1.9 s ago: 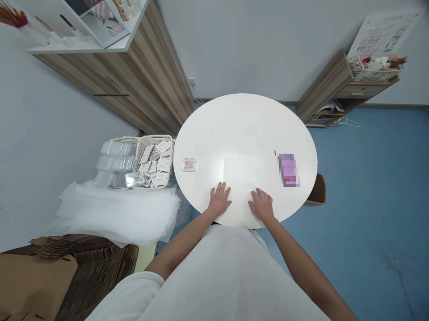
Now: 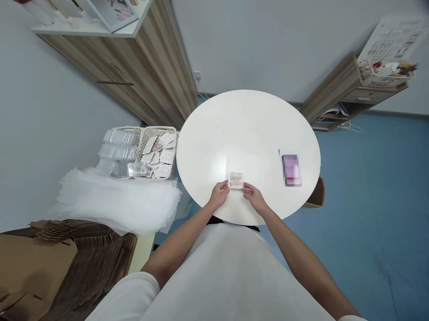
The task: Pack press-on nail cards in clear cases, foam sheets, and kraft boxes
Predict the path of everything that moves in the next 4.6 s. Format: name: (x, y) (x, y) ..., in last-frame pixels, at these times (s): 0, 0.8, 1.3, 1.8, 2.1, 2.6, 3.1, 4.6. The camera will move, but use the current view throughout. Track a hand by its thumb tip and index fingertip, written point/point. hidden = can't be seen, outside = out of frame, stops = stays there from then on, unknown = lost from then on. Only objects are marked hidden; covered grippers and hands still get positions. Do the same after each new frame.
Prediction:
clear case with nail card: (235, 180) (245, 196) (243, 196) (242, 195) (242, 195) (243, 195) hidden hidden
left hand: (227, 190)/(228, 181) (237, 204)/(240, 201) (237, 208)/(241, 193) (235, 207)/(241, 193) (236, 206)/(240, 192) (236, 200)/(242, 194) (237, 198)/(242, 194) (238, 190)/(242, 183)
right hand: (245, 195)/(243, 183) (254, 208)/(252, 197) (248, 206)/(244, 194) (250, 201)/(244, 195) (250, 200)/(245, 195) (252, 199)/(247, 196) (256, 202)/(249, 194) (256, 191)/(256, 188)

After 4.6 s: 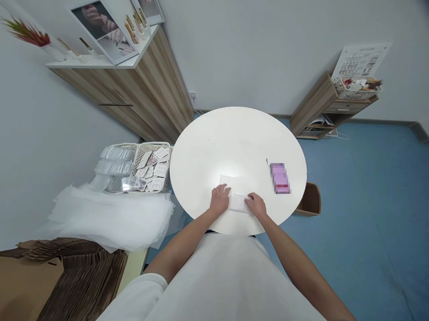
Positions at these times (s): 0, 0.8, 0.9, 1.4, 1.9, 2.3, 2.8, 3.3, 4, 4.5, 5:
left hand: (229, 200)/(233, 192) (234, 214)/(241, 205) (234, 215)/(242, 205) (233, 215)/(239, 204) (222, 206)/(213, 200) (223, 202)/(220, 198) (237, 208)/(238, 205) (235, 210)/(238, 198) (231, 220)/(234, 205) (232, 201)/(230, 199) (230, 198)/(227, 193)
right hand: (247, 200)/(248, 197) (249, 206)/(258, 200) (250, 205)/(254, 202) (242, 201)/(240, 201) (242, 206)/(239, 199) (241, 203)/(240, 195) (241, 199)/(239, 202) (239, 202)/(236, 197) (239, 219)/(232, 205) (239, 196)/(238, 197) (240, 197)/(243, 192)

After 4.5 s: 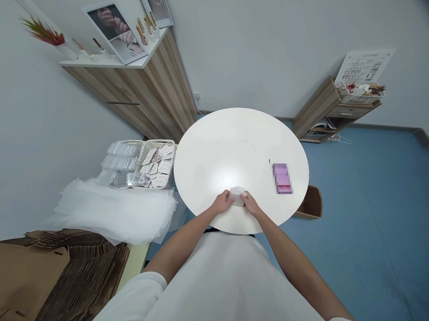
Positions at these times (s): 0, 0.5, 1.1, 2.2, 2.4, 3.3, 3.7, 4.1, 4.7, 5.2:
white foam sheet: (237, 195) (236, 196) (236, 196) (212, 184) (201, 179) (185, 165) stops
left hand: (234, 199)/(231, 198) (232, 197)/(229, 191) (230, 197)/(230, 191) (207, 199)/(206, 186) (197, 192)/(196, 180) (185, 181)/(181, 169) (184, 182)/(180, 170) (184, 186)/(184, 176) (173, 217)/(171, 206) (69, 288)/(68, 280)
right hand: (241, 195)/(239, 196) (242, 196)/(245, 191) (244, 200)/(242, 196) (219, 193)/(218, 183) (207, 188)/(208, 179) (189, 173)/(191, 166) (191, 174)/(193, 167) (197, 180)/(200, 176) (185, 203)/(185, 195) (117, 242)/(105, 234)

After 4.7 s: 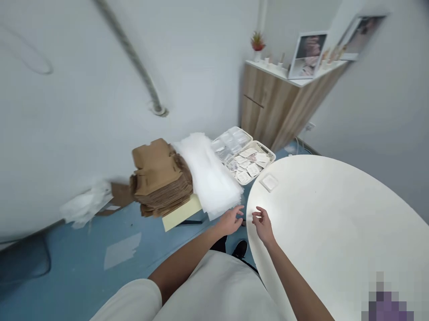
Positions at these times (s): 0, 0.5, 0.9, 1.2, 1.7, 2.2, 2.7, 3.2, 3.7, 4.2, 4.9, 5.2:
kraft cardboard box: (156, 165) (156, 165) (156, 165) (156, 166) (153, 162) (156, 158) (212, 164) (308, 236) (311, 262) (312, 256) (308, 250) (312, 253)
left hand: (241, 221)/(244, 209) (172, 199)/(173, 192) (162, 191)/(163, 187) (162, 190)/(164, 188) (155, 184)/(161, 183) (142, 180)/(135, 169) (191, 177)/(188, 165) (269, 219)/(270, 211) (283, 238)/(290, 228) (286, 248)/(292, 233) (276, 254)/(281, 255) (287, 262)/(299, 254)
right hand: (254, 218)/(256, 210) (202, 197)/(200, 185) (178, 174)/(177, 168) (176, 169)/(175, 168) (167, 158)/(169, 155) (168, 151)/(172, 144) (239, 179)/(242, 175) (364, 310)/(355, 288) (333, 315)/(329, 300) (339, 312)/(348, 312) (337, 262)/(334, 253) (339, 266)/(334, 254)

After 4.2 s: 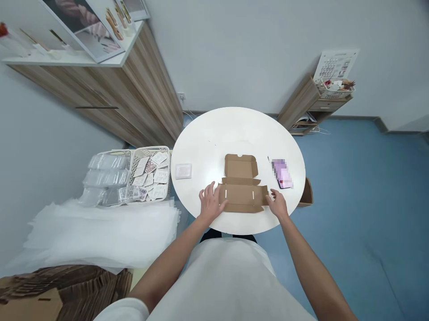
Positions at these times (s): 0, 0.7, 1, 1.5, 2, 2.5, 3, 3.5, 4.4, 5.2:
left hand: (227, 201)/(222, 188) (229, 209)/(233, 205) (236, 205)/(237, 192) (236, 205)/(237, 182) (233, 206)/(221, 184) (218, 203)/(216, 194) (225, 198)/(220, 194) (222, 197)/(220, 196) (233, 213)/(224, 185) (236, 211)/(225, 186)
right hand: (269, 195)/(272, 189) (254, 171)/(250, 168) (255, 172)/(250, 169) (254, 181)/(252, 172) unknown

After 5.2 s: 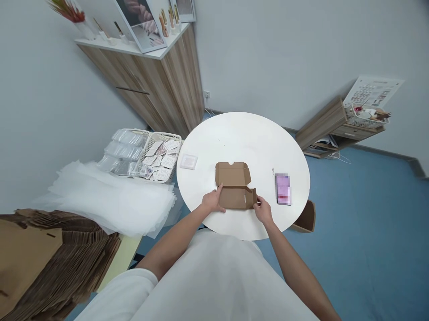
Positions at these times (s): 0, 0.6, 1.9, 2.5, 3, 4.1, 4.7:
white foam sheet: (188, 161) (188, 161) (188, 161) (188, 161) (188, 161) (193, 166) (230, 186)
kraft cardboard box: (234, 186) (235, 187) (241, 185) (243, 182) stops
left hand: (226, 213)/(222, 186) (230, 213)/(223, 187) (224, 201)/(225, 193) (228, 200)/(224, 192) (192, 181)/(186, 175) (187, 169)/(188, 165) (223, 190)/(223, 184)
right hand: (256, 205)/(253, 196) (249, 201)/(250, 197) (255, 204)/(253, 198) (257, 202)/(260, 195) (216, 190)/(216, 183) (199, 170)/(201, 165) (237, 193)/(238, 185)

